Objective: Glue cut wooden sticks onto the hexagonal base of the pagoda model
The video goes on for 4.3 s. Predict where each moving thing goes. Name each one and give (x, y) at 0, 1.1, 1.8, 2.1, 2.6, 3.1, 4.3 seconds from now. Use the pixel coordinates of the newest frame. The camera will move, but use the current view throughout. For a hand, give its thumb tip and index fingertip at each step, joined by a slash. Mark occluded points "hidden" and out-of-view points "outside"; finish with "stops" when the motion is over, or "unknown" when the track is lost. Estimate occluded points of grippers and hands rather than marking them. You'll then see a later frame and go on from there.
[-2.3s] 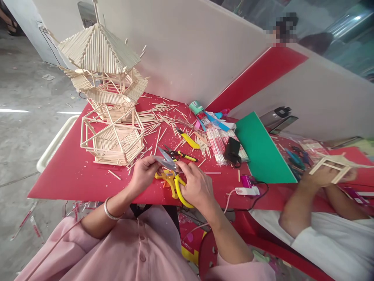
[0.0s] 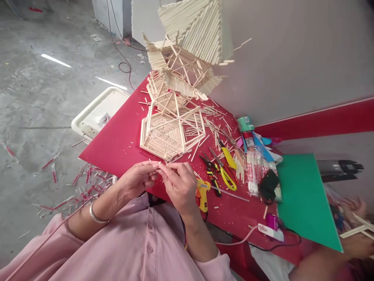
short cut wooden stick: (160, 164) (149, 149) (149, 150) (149, 150) (149, 149) (150, 149) (158, 167)
left hand: (162, 167)/(159, 168) (146, 154)/(148, 155) (144, 154)/(151, 153) (144, 154)/(152, 154) (144, 153)/(151, 153) (146, 153)/(149, 154) (163, 172)/(157, 171)
right hand: (164, 170)/(159, 164) (155, 153)/(152, 147) (156, 155)/(151, 148) (156, 155)/(151, 148) (155, 154)/(151, 148) (153, 149)/(152, 148) (201, 199)/(204, 192)

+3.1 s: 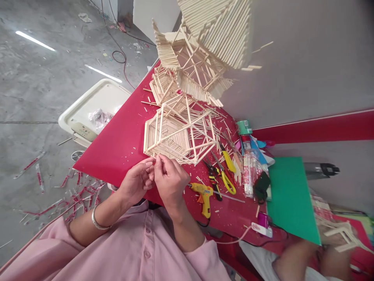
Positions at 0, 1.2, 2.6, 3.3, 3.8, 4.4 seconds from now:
yellow hot glue gun: (204, 194) (202, 191) (186, 174) (184, 172) stops
short cut wooden stick: (157, 157) (168, 180) (151, 169) stops
left hand: (153, 163)/(155, 163) (174, 186)/(166, 182) (153, 170)/(151, 170) stops
right hand: (160, 158)/(158, 156) (203, 204)/(205, 196) (181, 173)/(193, 173) (182, 171)/(192, 171) stops

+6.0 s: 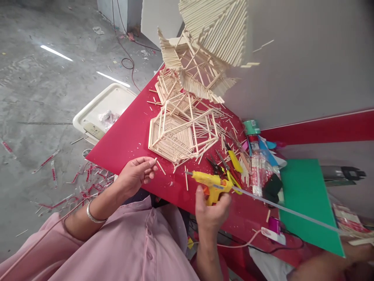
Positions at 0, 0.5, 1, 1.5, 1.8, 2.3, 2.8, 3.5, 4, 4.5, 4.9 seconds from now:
short cut wooden stick: (156, 159) (163, 165) (162, 165) (166, 154) (163, 152) (162, 152) stops
left hand: (158, 160)/(153, 164) (166, 166)/(156, 173) (163, 164)/(157, 175) (157, 164)/(159, 157) (156, 162)/(160, 155) stops
right hand: (198, 184)/(214, 185) (187, 188)/(186, 183) (167, 171)/(163, 165) (168, 161)/(168, 155) (168, 156)/(166, 150) (167, 155)/(165, 149) (166, 156)/(164, 150) (169, 160)/(164, 150) stops

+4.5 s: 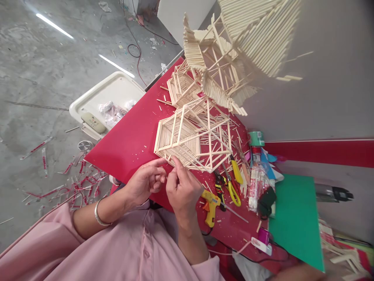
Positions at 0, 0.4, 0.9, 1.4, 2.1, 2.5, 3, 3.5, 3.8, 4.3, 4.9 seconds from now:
yellow hot glue gun: (212, 203) (212, 203) (212, 203) (211, 201) (219, 213) (218, 205) (214, 196) stops
wooden stick pagoda model: (212, 84) (212, 84) (212, 84) (212, 84) (212, 84) (211, 89) (211, 92) stops
left hand: (163, 170)/(167, 162) (165, 171)/(168, 162) (163, 173)/(167, 163) (165, 173)/(167, 162) (158, 163)/(157, 147) (165, 174)/(169, 162) (168, 179)/(174, 170) (167, 177)/(174, 169) stops
right hand: (178, 170)/(172, 156) (177, 169)/(170, 156) (178, 169)/(170, 156) (210, 213)/(216, 204) (210, 222)/(214, 218) (201, 202)/(211, 208) (207, 197)/(216, 199) (206, 197)/(215, 199) (206, 196)/(216, 199) (207, 195)/(217, 197) (210, 197)/(215, 200)

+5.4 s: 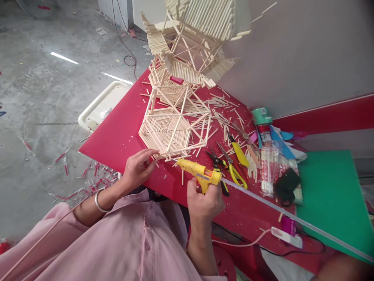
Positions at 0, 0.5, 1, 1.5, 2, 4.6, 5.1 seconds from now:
yellow hot glue gun: (201, 173) (201, 173) (198, 167) (198, 166) (219, 178) (219, 200) (219, 200)
left hand: (152, 160)/(158, 154) (152, 160)/(159, 153) (152, 161)/(159, 153) (152, 161)/(159, 153) (152, 159)/(158, 153) (157, 156)/(159, 145) (140, 147)/(143, 142)
right hand: (198, 177)/(203, 178) (198, 177)/(203, 179) (196, 171)/(203, 169) (197, 171)/(203, 169) (202, 175)/(218, 179) unknown

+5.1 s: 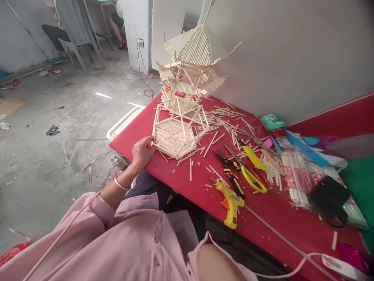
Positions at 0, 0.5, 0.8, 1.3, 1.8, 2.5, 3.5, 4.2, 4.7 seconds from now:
left hand: (153, 145)/(156, 140) (165, 161)/(168, 157) (168, 160)/(167, 161) (148, 145)/(149, 150) unknown

